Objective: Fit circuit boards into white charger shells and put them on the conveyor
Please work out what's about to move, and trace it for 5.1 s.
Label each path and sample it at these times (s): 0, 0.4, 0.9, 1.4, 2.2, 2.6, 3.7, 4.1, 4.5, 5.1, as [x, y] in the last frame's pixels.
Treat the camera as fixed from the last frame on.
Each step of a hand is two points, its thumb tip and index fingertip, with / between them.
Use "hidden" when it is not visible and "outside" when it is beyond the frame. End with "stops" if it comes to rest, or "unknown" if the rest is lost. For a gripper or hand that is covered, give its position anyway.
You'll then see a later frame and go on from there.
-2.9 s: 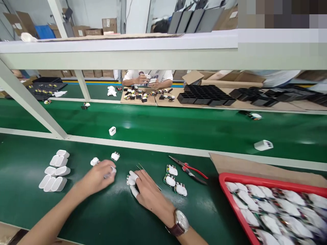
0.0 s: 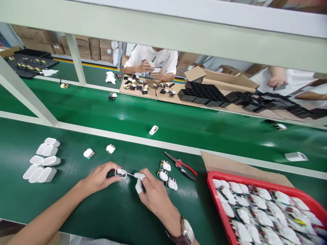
white charger shell: [121, 174] [120, 172] [120, 171] [119, 172] [139, 168] [120, 130] [133, 128] stops
metal tweezers: [134, 176] [131, 175] [131, 174] [132, 174] [138, 162] [137, 163] [140, 167] [144, 172] [148, 177] [148, 177]
white charger shell: [52, 142] [52, 142] [52, 142] [52, 142] [52, 142] [52, 142] [52, 142] [49, 143] [100, 156] [113, 166]
white-topped circuit board: [110, 148] [110, 148] [110, 148] [110, 148] [110, 148] [110, 148] [110, 148] [110, 148] [110, 151] [124, 166]
left hand: [119, 178]/[119, 171] [119, 178]/[117, 170] [119, 178]/[117, 169] [118, 178]/[118, 169] [119, 162]/[118, 165] [114, 133]/[110, 131] [110, 153]/[111, 144] [59, 136]/[56, 135] [104, 159]/[109, 144] [116, 179]/[116, 154]
right hand: [142, 179]/[136, 178] [137, 178]/[133, 182] [137, 177]/[133, 183] [140, 175]/[135, 177] [142, 170]/[138, 166] [144, 171]/[138, 170] [146, 173]/[141, 172] [132, 167]/[129, 160] [112, 156]/[111, 156] [131, 174]/[124, 167]

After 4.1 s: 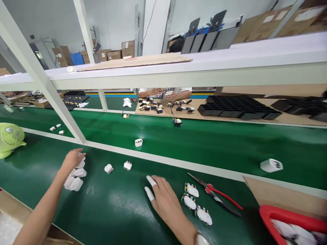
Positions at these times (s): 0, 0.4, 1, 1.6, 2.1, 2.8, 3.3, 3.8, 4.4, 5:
metal tweezers: [164, 194] [168, 200] [168, 200] [168, 200] [168, 200] [168, 200] [168, 200] [160, 190] [159, 186] [153, 192]
white charger shell: [81, 156] [118, 170] [130, 182] [126, 187] [131, 187] [131, 187] [135, 190] [136, 187] [138, 182] [143, 188]
white-topped circuit board: [128, 165] [128, 168] [141, 185] [144, 186] [138, 189] [135, 190] [136, 190] hidden hidden hidden
left hand: [87, 151]/[86, 150] [121, 173]/[126, 159] [133, 197]/[133, 170] [132, 199]/[133, 172] [129, 192]/[134, 172] [129, 193]/[135, 172] [132, 197]/[136, 177] [132, 193]/[138, 193] [137, 183]/[137, 179] [140, 192]/[140, 178]
right hand: [150, 186]/[146, 177] [130, 173]/[128, 172] [149, 194]/[142, 186] [149, 191]/[146, 179] [144, 198]/[139, 185] [145, 198]/[137, 191] [137, 199]/[133, 191] [159, 194]/[157, 183] [164, 190]/[158, 183] [163, 201]/[157, 206]

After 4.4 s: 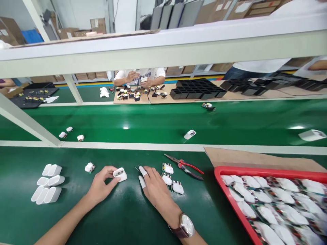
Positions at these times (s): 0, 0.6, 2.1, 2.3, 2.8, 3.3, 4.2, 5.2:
metal tweezers: [140, 172] [136, 180] [136, 180] [134, 180] [138, 178] [139, 176] [140, 177] [151, 182]
white charger shell: [120, 175] [125, 178] [120, 179] [120, 179] [121, 179] [123, 178] [120, 178] [91, 134]
white-topped circuit board: [63, 135] [63, 135] [63, 135] [63, 135] [63, 135] [63, 135] [63, 135] [122, 132]
white-topped circuit board: [69, 129] [69, 129] [69, 129] [69, 129] [69, 129] [69, 129] [69, 129] [127, 130]
left hand: [119, 177]/[118, 172] [123, 184]/[122, 171] [123, 185]/[121, 170] [123, 185]/[121, 171] [125, 188]/[128, 178] [122, 183]/[122, 174] [122, 185]/[125, 179] [79, 140]/[72, 133]
right hand: [145, 176]/[139, 170] [144, 187]/[139, 192] [144, 187]/[139, 191] [141, 186]/[137, 191] [148, 184]/[142, 186] [150, 187]/[144, 185] [148, 184]/[143, 184] [130, 136]/[128, 133]

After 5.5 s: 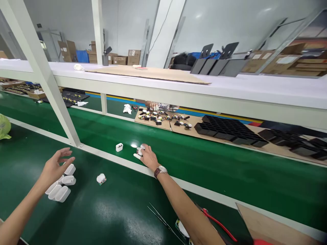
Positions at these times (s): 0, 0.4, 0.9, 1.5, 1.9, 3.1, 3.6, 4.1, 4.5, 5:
white charger shell: [63, 194] [63, 194] [63, 194] [63, 194] [63, 192] [126, 205] [125, 202] [126, 203] [127, 208] [128, 207]
white-topped circuit board: [131, 156] [131, 156] [131, 156] [131, 193] [134, 203] [133, 205] [131, 204] stops
white-topped circuit board: [139, 151] [129, 169] [118, 180] stops
white-topped circuit board: [143, 147] [130, 163] [120, 170] stops
left hand: [74, 157]/[70, 150] [60, 164]/[57, 159] [68, 190]/[68, 184] [55, 187]/[54, 187] [59, 205]/[59, 199] [125, 212]/[130, 189] [124, 209]/[130, 188] [125, 210]/[131, 189] [127, 215]/[133, 192] [128, 215]/[133, 193]
right hand: [138, 154]/[140, 152] [126, 170]/[128, 166] [155, 207]/[149, 195] [134, 197]/[129, 197] [135, 209]/[132, 203] [141, 216]/[137, 201] [141, 220]/[135, 211] [141, 219]/[135, 215] [143, 222]/[136, 214] [146, 223]/[140, 227]

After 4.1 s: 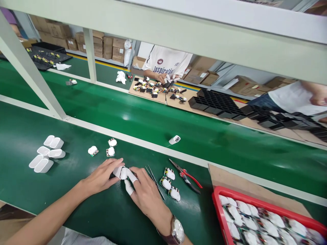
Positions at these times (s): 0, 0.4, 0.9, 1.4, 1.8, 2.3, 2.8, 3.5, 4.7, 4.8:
metal tweezers: [156, 182] [156, 182] [156, 182] [156, 182] [156, 182] [156, 182] [151, 172] [132, 182] [136, 173] [142, 169]
white charger shell: [119, 171] [120, 174] [121, 173] [120, 172] [122, 175] [122, 174] [125, 173] stops
left hand: [117, 176]/[123, 159] [120, 179]/[125, 161] [120, 179]/[126, 162] [115, 177]/[121, 160] [115, 177]/[121, 159] [115, 178]/[122, 161] [120, 180]/[126, 170] [121, 179]/[128, 163] [121, 182]/[126, 169] [122, 183]/[126, 173]
right hand: [132, 182]/[127, 179] [135, 184]/[128, 178] [136, 184]/[131, 187] [122, 178]/[120, 173] [125, 178]/[118, 173] [126, 179]/[120, 173] [151, 176]/[148, 169] [142, 195]/[137, 197] [143, 180]/[138, 181] [148, 178]/[142, 177]

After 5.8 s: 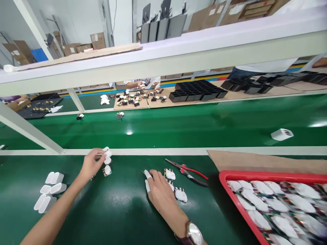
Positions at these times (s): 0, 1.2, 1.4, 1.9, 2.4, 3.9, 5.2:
white charger shell: [106, 152] [106, 142] stops
white-topped circuit board: [107, 170] [128, 170] [130, 172] [129, 178] [120, 190] [120, 190] hidden
white charger shell: [50, 178] [51, 173] [62, 171] [115, 187] [117, 191] [118, 191] [120, 190]
white charger shell: [57, 178] [57, 178] [73, 166] [69, 174] stops
left hand: [106, 154]/[104, 154] [56, 169]/[55, 171] [72, 167]/[71, 165] [120, 201]/[119, 175] [120, 194]/[121, 179] [120, 198]/[122, 183] [119, 196]/[117, 180]
right hand: [154, 183]/[147, 180] [130, 173]/[127, 169] [135, 178]/[129, 170] [134, 182]/[129, 173] [129, 197]/[120, 182] [125, 199]/[122, 188] [133, 194]/[128, 200]

